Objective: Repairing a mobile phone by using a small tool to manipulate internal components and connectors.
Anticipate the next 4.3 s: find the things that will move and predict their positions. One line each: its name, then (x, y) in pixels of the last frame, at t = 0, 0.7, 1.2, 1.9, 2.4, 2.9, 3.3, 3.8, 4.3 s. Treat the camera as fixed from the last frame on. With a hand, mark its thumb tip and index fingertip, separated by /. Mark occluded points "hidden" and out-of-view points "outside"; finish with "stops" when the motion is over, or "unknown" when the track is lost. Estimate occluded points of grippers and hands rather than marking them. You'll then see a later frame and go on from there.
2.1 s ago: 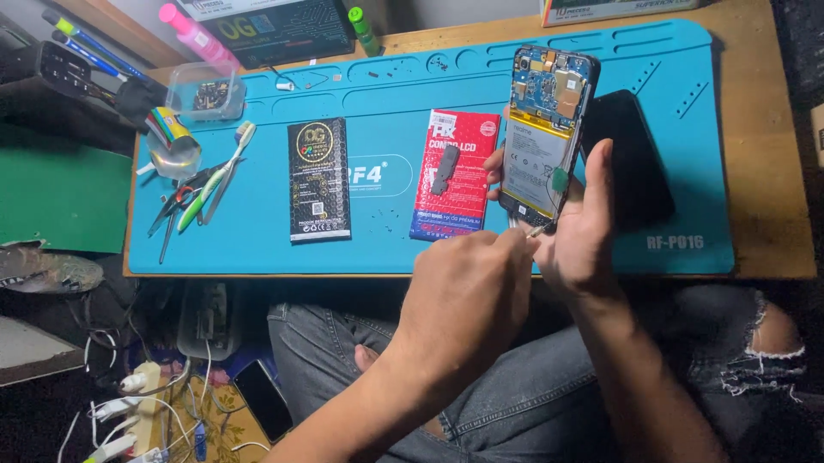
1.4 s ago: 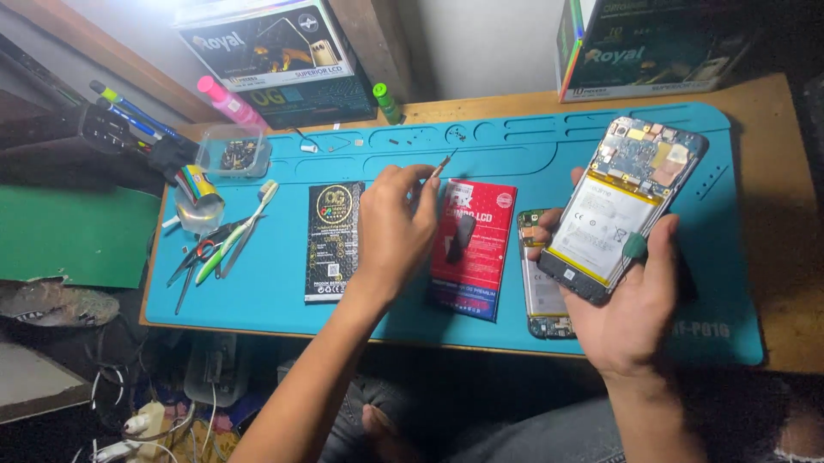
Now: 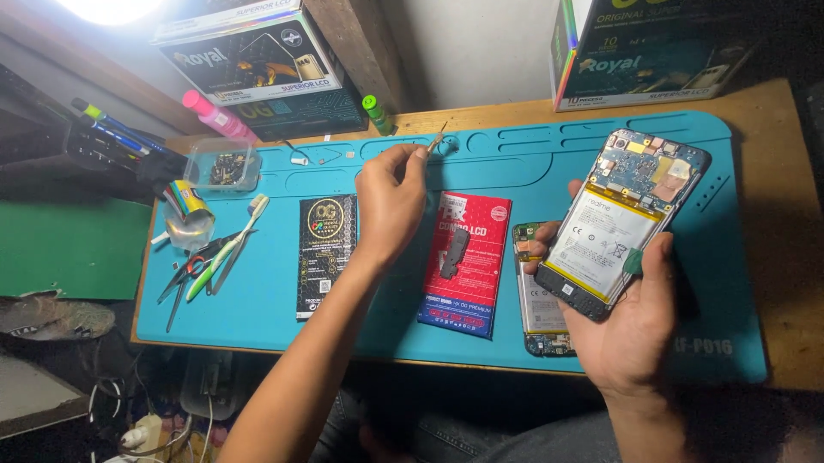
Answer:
opened smartphone with exposed battery and blue circuit board: (622, 221) (618, 225) (622, 228) (594, 243) stops
small metal precision screwdriver: (429, 152) (431, 156) (444, 184) (489, 299) (479, 308) (484, 321) stops
left hand: (420, 150)/(435, 161) (433, 157)/(434, 153) (443, 180)/(452, 208) (487, 301)/(504, 293) (474, 312)/(492, 303) (481, 327)/(495, 316) stops
right hand: (664, 238)/(583, 184) (650, 245)/(577, 191) (580, 255)/(562, 200) (514, 285)/(535, 225) (521, 283)/(530, 221) stops

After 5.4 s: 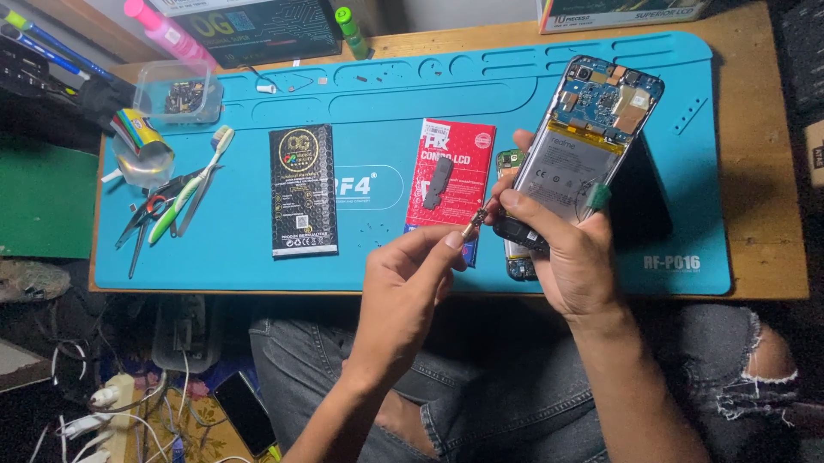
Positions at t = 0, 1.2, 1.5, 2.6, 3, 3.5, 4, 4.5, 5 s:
opened smartphone with exposed battery and blue circuit board: (582, 152) (557, 162) (553, 163) (539, 167) (543, 166) (544, 164) (556, 159) (558, 159) (572, 157)
small metal precision screwdriver: (463, 234) (459, 228) (460, 230) (455, 228) (457, 227) (454, 229) (453, 244) (453, 243) (460, 252)
left hand: (459, 236)/(471, 239) (456, 231)/(474, 226) (456, 232)/(476, 229) (450, 228)/(466, 222) (453, 229)/(470, 221) (449, 230)/(466, 225) (448, 247)/(461, 241) (451, 245)/(462, 240) (459, 258)/(462, 246)
right hand: (505, 195)/(522, 136) (485, 210)/(502, 152) (489, 206)/(502, 151) (471, 221)/(496, 158) (473, 220)/(495, 157) (476, 217)/(501, 160) (495, 203)/(507, 148) (496, 201)/(513, 149) (525, 193)/(512, 137)

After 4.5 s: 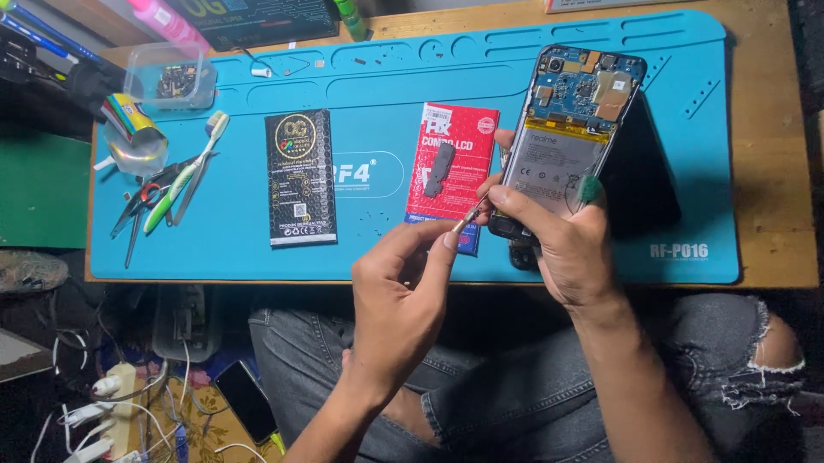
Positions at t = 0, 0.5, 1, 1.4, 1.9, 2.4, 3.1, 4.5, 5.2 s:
opened smartphone with exposed battery and blue circuit board: (565, 144) (581, 142) (573, 146) (573, 149) (582, 147) (569, 154) (565, 149) (567, 147) (576, 138)
small metal precision screwdriver: (456, 231) (462, 241) (457, 241) (463, 234) (471, 239) (469, 236) (455, 212) (461, 222) (479, 235)
left hand: (453, 234)/(465, 229) (462, 247)/(465, 235) (461, 244)/(468, 232) (485, 231)/(457, 240) (495, 234)/(464, 215) (478, 241)/(483, 202) (459, 207)/(477, 218) (466, 224)/(476, 217) (480, 242)/(484, 233)
right hand: (500, 188)/(518, 134) (531, 180)/(517, 121) (519, 189)/(507, 127) (522, 188)/(511, 127) (530, 190)/(517, 127) (524, 191)/(524, 147) (482, 190)/(497, 142) (485, 171)/(507, 139) (525, 173)/(519, 111)

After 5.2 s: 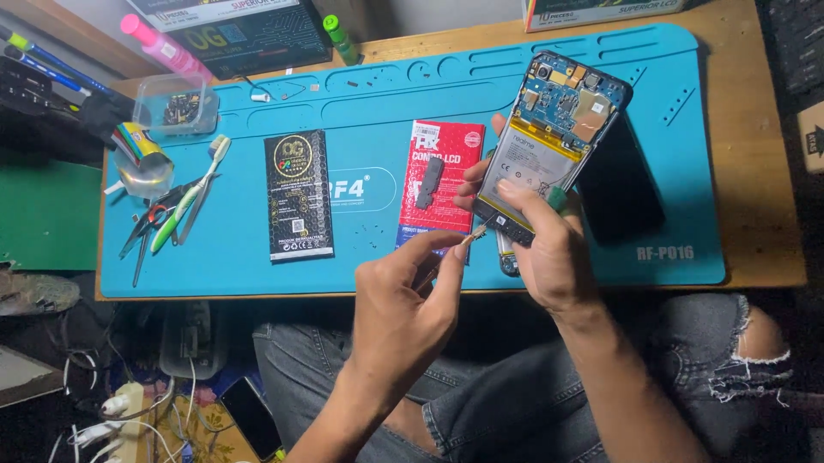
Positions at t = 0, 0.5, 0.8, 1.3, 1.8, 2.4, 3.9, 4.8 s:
opened smartphone with exposed battery and blue circuit board: (551, 149) (536, 154) (533, 154) (540, 153) (562, 140) (545, 155) stops
small metal precision screwdriver: (463, 243) (469, 236) (470, 238) (478, 232) (474, 231) (440, 218) (436, 223) (442, 232)
left hand: (464, 250)/(468, 241) (464, 240)/(451, 269) (471, 253)/(464, 242) (478, 238)/(459, 263) (473, 235)/(450, 270) (447, 222)/(441, 211) (440, 231)/(436, 219) (445, 242)/(440, 229)
right hand: (505, 183)/(498, 125) (494, 191)/(486, 131) (494, 192)/(489, 134) (499, 189)/(495, 132) (513, 180)/(510, 123) (476, 202)/(487, 143) (477, 197)/(486, 142) (482, 197)/(497, 140)

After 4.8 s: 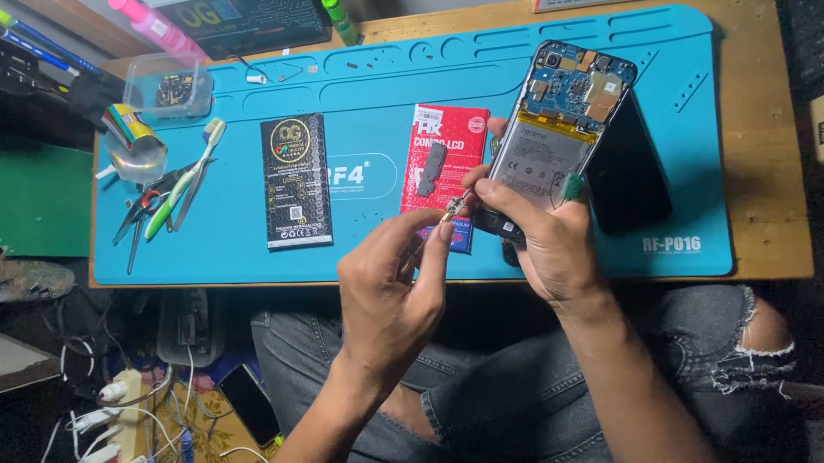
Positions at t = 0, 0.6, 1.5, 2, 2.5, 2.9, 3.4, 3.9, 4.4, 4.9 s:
opened smartphone with exposed battery and blue circuit board: (558, 140) (561, 135) (561, 135) (559, 139) (569, 139) (599, 126) (545, 151) stops
small metal precision screwdriver: (445, 220) (443, 235) (460, 245) (478, 233) (483, 233) (472, 231) (445, 217) stops
left hand: (449, 231)/(444, 217) (448, 241)/(452, 231) (466, 249)/(466, 237) (480, 236)/(453, 270) (483, 240)/(459, 273) (473, 241)/(467, 246) (446, 226)/(445, 212) (456, 231)/(448, 213) stops
right hand: (487, 184)/(503, 124) (509, 175)/(505, 108) (506, 174)/(506, 103) (505, 177)/(505, 107) (511, 180)/(514, 104) (531, 165)/(544, 97) (476, 201)/(487, 133) (480, 198)/(500, 128) stops

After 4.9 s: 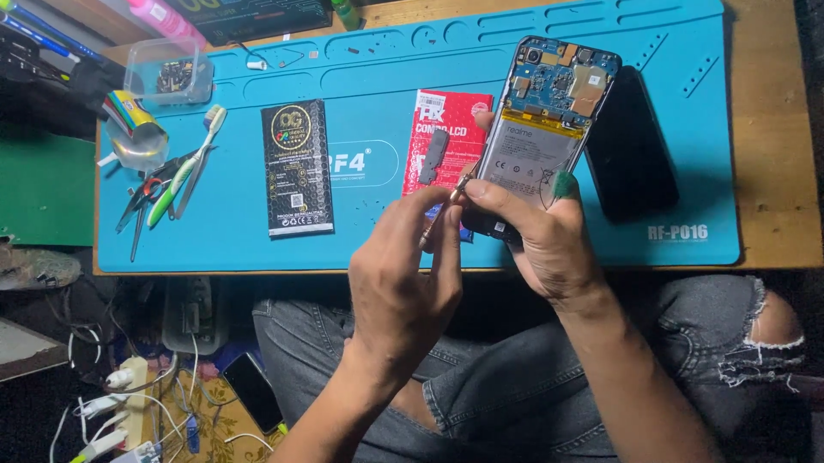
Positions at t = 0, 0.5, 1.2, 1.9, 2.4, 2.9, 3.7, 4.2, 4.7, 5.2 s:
opened smartphone with exposed battery and blue circuit board: (545, 135) (547, 134) (552, 133) (562, 124) (561, 126) (564, 125) (565, 122) (558, 130) (566, 129) (564, 128)
small metal precision screwdriver: (448, 202) (440, 198) (442, 214) (461, 243) (462, 240) (461, 245) (444, 229) stops
left hand: (455, 214)/(447, 196) (442, 208)/(440, 192) (441, 221)/(445, 213) (467, 247)/(467, 234) (465, 243)/(470, 232) (462, 256)/(462, 239) (447, 234)/(448, 222) (465, 235)/(435, 185) (474, 235)/(443, 182) (464, 234)/(447, 190)
right hand: (479, 185)/(504, 115) (473, 187)/(501, 113) (487, 181)/(501, 117) (572, 139)/(509, 98) (614, 120)/(505, 95) (624, 116)/(509, 90) (624, 128)/(501, 92) (613, 149)/(493, 104) (622, 149)/(502, 99) (620, 149)/(503, 98)

